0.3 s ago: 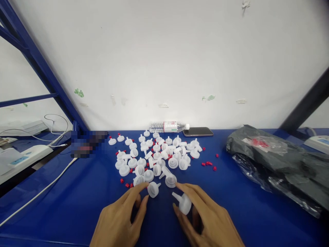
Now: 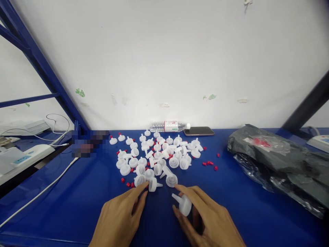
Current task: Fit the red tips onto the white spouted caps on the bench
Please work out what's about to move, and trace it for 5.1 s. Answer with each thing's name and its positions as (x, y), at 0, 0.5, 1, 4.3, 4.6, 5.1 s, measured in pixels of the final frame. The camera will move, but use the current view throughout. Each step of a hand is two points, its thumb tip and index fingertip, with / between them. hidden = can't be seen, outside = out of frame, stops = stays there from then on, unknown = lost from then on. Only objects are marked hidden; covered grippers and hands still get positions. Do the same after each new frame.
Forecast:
white spouted cap: (184, 204) (180, 209) (180, 212) hidden (175, 213) (176, 214)
small red tip: (128, 185) hidden hidden hidden (128, 185) (147, 191)
left hand: (143, 192)/(147, 183) (136, 194)/(135, 186) (136, 196)/(136, 194) (136, 187)/(137, 186) (129, 187)/(130, 184) (147, 191)/(147, 187)
right hand: (178, 207)/(172, 188) (175, 213)/(170, 192) (176, 214)/(170, 194) unknown

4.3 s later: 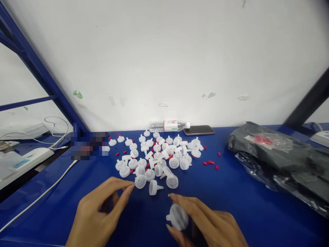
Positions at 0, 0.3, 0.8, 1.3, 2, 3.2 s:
white spouted cap: hidden (176, 216) (176, 216) (178, 214) (120, 178) (102, 174)
small red tip: hidden (128, 187) (146, 193) (168, 204) (116, 170) (98, 169)
left hand: (135, 190)/(136, 188) (129, 189)/(130, 186) (147, 194)/(147, 189) (169, 207)/(172, 206) (117, 176)/(114, 172) (125, 182)/(124, 181)

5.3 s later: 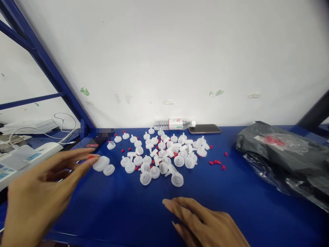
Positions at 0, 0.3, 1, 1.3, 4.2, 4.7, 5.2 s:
white spouted cap: (177, 179) (177, 179) (170, 186) (168, 188) (177, 220) (156, 208) (107, 178)
small red tip: hidden hidden hidden hidden (171, 212) (149, 203) (104, 173)
right hand: (182, 220)/(164, 204) (189, 209)/(174, 199) (186, 205)/(174, 185) (182, 210)/(171, 189) unknown

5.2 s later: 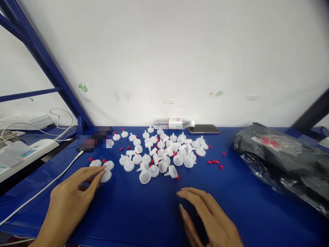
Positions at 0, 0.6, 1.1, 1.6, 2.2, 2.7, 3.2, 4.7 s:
white spouted cap: (173, 172) (173, 172) (183, 188) (225, 193) (216, 195) (218, 207) (216, 206) (155, 183)
small red tip: (178, 177) (178, 177) (178, 177) (178, 177) (193, 187) (201, 201) (204, 203) hidden
left hand: (103, 172)/(105, 169) (150, 181)/(150, 165) (178, 192)/(183, 179) (186, 181)/(190, 170) (186, 187)/(191, 186) (202, 203)/(207, 200) (204, 204)/(212, 205) (151, 179)/(152, 179)

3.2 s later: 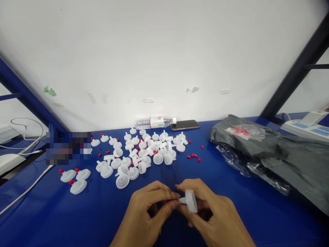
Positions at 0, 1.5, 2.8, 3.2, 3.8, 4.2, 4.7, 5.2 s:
white spouted cap: (190, 200) (126, 188) (77, 188) stops
white spouted cap: (122, 180) hidden (118, 188) (106, 193) (108, 192) (109, 193) (111, 194) (116, 197)
small red tip: (177, 200) hidden (70, 184) stops
small red tip: hidden hidden hidden (122, 183) (122, 183) (122, 183) (118, 181) (106, 191)
left hand: (177, 200)/(185, 199) (120, 184)/(123, 184) (113, 186)/(114, 176) (104, 190)/(111, 187) (110, 194)/(110, 187) (109, 196)/(112, 189) (111, 197)/(114, 185) (115, 198)/(115, 180)

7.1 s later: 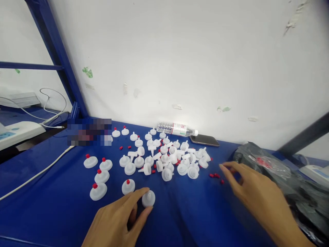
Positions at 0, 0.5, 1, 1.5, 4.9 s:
white spouted cap: (149, 199) (149, 199) (155, 209) (154, 210) (144, 190)
small red tip: (222, 182) (218, 182) (158, 204) hidden (144, 187)
left hand: (148, 205)/(149, 192) (148, 205)/(150, 193) (153, 217)/(159, 200) (153, 217)/(151, 215) unknown
right hand: (221, 169)/(221, 170) (218, 183)/(221, 186) (166, 210)/(157, 211) (161, 207)/(150, 209) (217, 178)/(216, 179)

